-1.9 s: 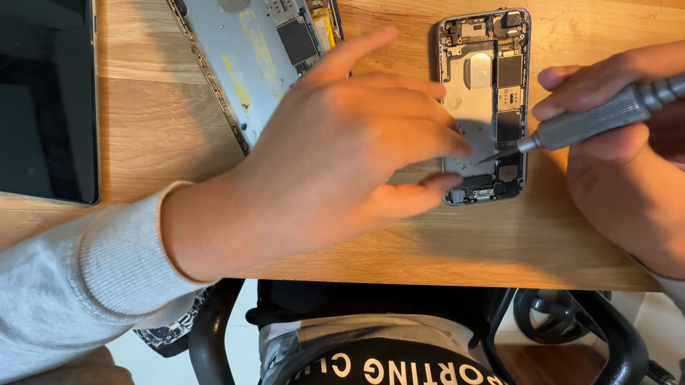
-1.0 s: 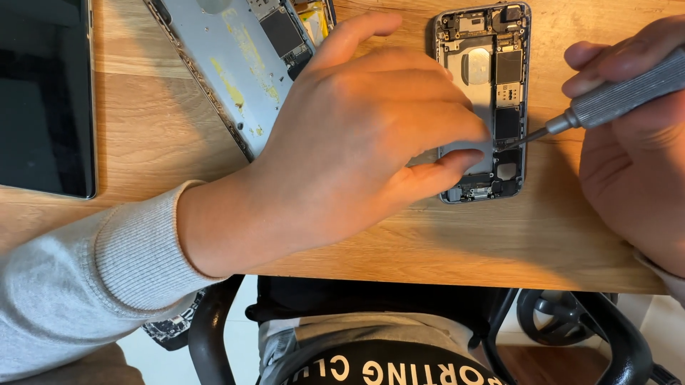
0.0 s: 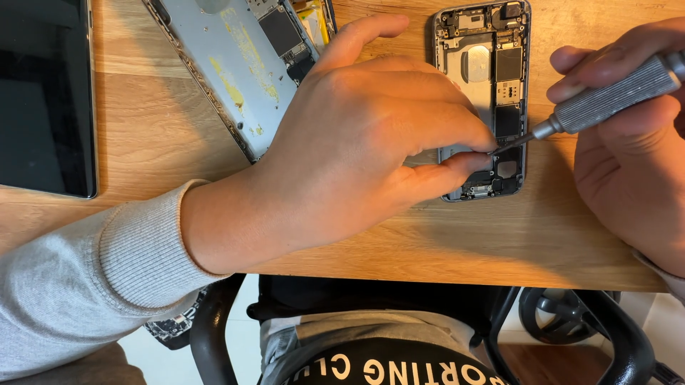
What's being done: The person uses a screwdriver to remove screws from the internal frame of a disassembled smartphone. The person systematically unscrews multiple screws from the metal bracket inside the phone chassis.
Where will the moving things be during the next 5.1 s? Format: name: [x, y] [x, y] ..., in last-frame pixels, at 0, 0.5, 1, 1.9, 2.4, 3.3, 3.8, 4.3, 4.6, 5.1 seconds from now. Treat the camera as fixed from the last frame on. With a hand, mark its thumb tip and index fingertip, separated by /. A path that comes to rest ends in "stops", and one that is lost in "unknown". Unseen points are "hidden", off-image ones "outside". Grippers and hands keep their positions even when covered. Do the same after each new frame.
silver precision screwdriver: [629, 91] [625, 88] [634, 94] [626, 106] [626, 134] [655, 68] [629, 98] [621, 105] [619, 108] [612, 113]
left hand: [484, 148]/[475, 152] [485, 145]/[482, 151] [473, 135]/[467, 154] [487, 149]/[473, 157] [488, 147]/[475, 152] [450, 143]/[441, 154] [440, 140]/[425, 156] [437, 137]/[430, 151] [438, 137]/[425, 155] [445, 137]/[416, 158]
right hand: [635, 102]/[597, 76] [636, 99]/[589, 73] [631, 95]/[611, 74] [634, 123]/[603, 90] [618, 119]/[598, 102] [609, 63]/[616, 66] [577, 98]/[591, 93] [609, 100]/[593, 90] [601, 131]/[630, 100] [585, 144]/[632, 100]

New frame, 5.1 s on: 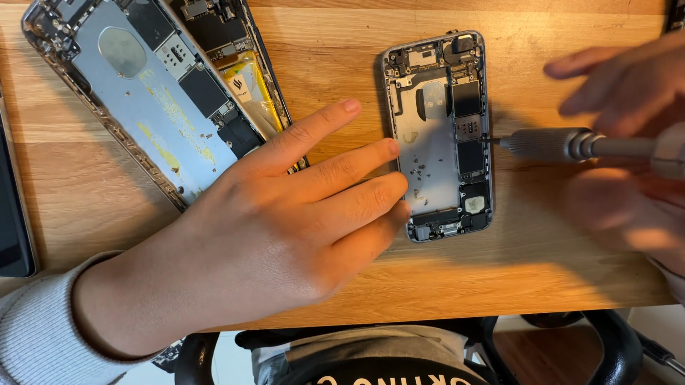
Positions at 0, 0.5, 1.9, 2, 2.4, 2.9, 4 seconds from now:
silver precision screwdriver: [580, 144] [575, 146] [536, 138] [535, 140] [561, 144] [572, 158] [578, 155]
left hand: [400, 199]/[372, 219] [389, 197]/[382, 216] [411, 170]/[427, 191] [409, 173]/[438, 176] [439, 201]/[433, 201] [436, 193]/[432, 205] [442, 199]/[434, 204]
right hand: [555, 176]/[599, 131] [567, 156]/[571, 144] [494, 150]/[654, 97] [494, 153]/[654, 94] [534, 166]/outside [542, 169]/outside [552, 167]/outside

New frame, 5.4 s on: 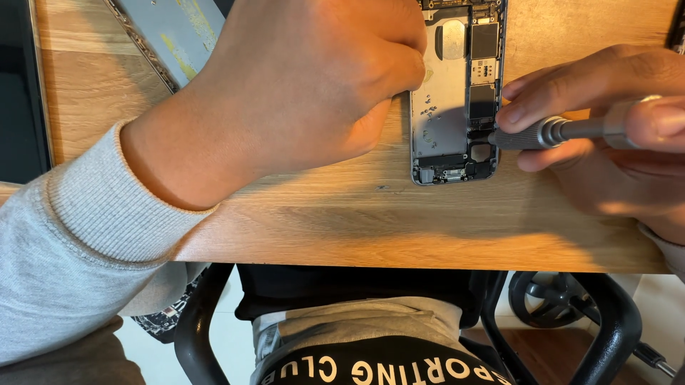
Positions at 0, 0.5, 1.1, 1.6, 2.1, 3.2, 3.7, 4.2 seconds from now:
silver precision screwdriver: [552, 132] [549, 135] [549, 147] [540, 155] [584, 67] hidden hidden [627, 91]
left hand: [351, 66]/[364, 87] [350, 66]/[355, 93] [352, 69]/[353, 92] [356, 77]/[360, 90] [349, 69]/[354, 88] [446, 136]/[436, 118] [461, 131]/[436, 126] [465, 130]/[445, 130]
right hand: [534, 108]/[541, 134] [525, 147]/[563, 134] [557, 146]/[562, 140] [578, 165]/[542, 148] [530, 72]/[537, 71] unknown

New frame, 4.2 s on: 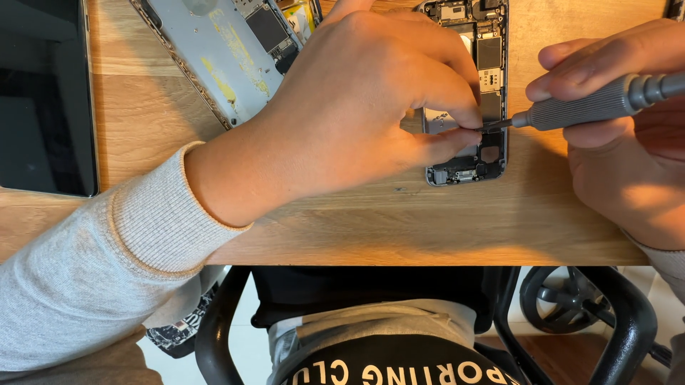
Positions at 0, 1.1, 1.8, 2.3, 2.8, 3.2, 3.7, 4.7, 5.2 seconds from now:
silver precision screwdriver: [621, 97] [545, 160] [539, 167] [549, 159] [545, 162] [539, 161] [534, 176] [535, 139] [517, 92]
left hand: [477, 136]/[460, 137] [369, 111]/[364, 123] [370, 112]/[361, 123] [367, 113]/[358, 119] [365, 114]/[357, 120] [362, 117]/[356, 121] [367, 114]/[355, 122] [376, 115]/[383, 130] [376, 113]/[377, 128]
right hand: [598, 107]/[571, 91] [540, 139]/[528, 168] [585, 168]/[515, 157] [589, 141]/[532, 156] [585, 152]/[538, 167] [565, 173]/[569, 190] [584, 176]/[532, 167] [547, 136]/[616, 112] [496, 99]/[605, 57]

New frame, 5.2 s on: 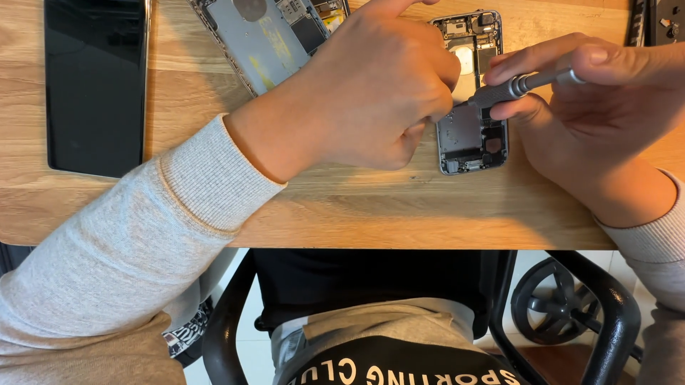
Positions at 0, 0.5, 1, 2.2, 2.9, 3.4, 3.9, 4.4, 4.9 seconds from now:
silver precision screwdriver: [517, 87] [567, 76] [581, 71] [583, 86] [589, 95] [534, 165] [521, 168] [516, 177] [518, 177]
left hand: [398, 108]/[399, 121] [422, 108]/[434, 115] [464, 115]/[452, 122] [476, 124]/[459, 116] [449, 120]/[453, 115] [392, 113]/[375, 119] [389, 116]/[374, 122] [399, 119]/[376, 122] [390, 122]/[374, 122]
right hand: [498, 96]/[582, 55] [534, 88]/[577, 64] [550, 84]/[558, 66] [553, 89]/[561, 86] [542, 104]/[546, 98] [509, 159]/[540, 158] [561, 152]/[510, 169] [575, 180]/[500, 173] [570, 186]/[521, 165]

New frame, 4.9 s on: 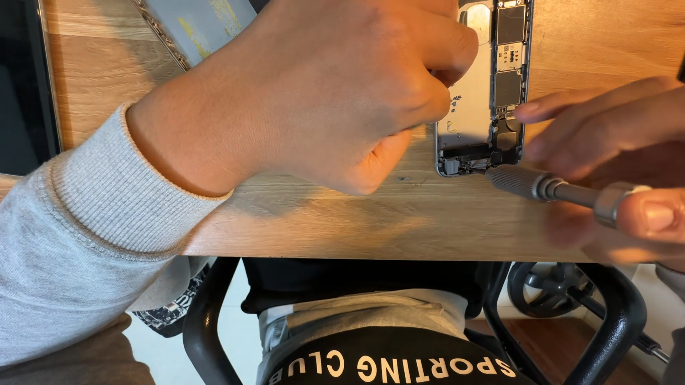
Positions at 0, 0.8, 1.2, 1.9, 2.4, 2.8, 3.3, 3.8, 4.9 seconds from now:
silver precision screwdriver: [547, 187] [545, 182] [540, 198] [527, 208] [623, 23] [549, 49] outside outside outside
left hand: [381, 108]/[358, 109] [373, 110]/[357, 108] [378, 105]/[360, 108] [369, 105]/[367, 110] [379, 98]/[379, 107] [380, 102]/[381, 104] [476, 95]/[459, 107] [499, 109]/[472, 116] [504, 103]/[476, 113]
right hand: [622, 211]/[552, 169] [593, 198]/[543, 166] [629, 232]/[522, 183] [590, 259]/[507, 186] [568, 30]/outside [542, 65]/outside [625, 43]/[604, 24] [644, 56]/[625, 19] [638, 58]/[631, 45]

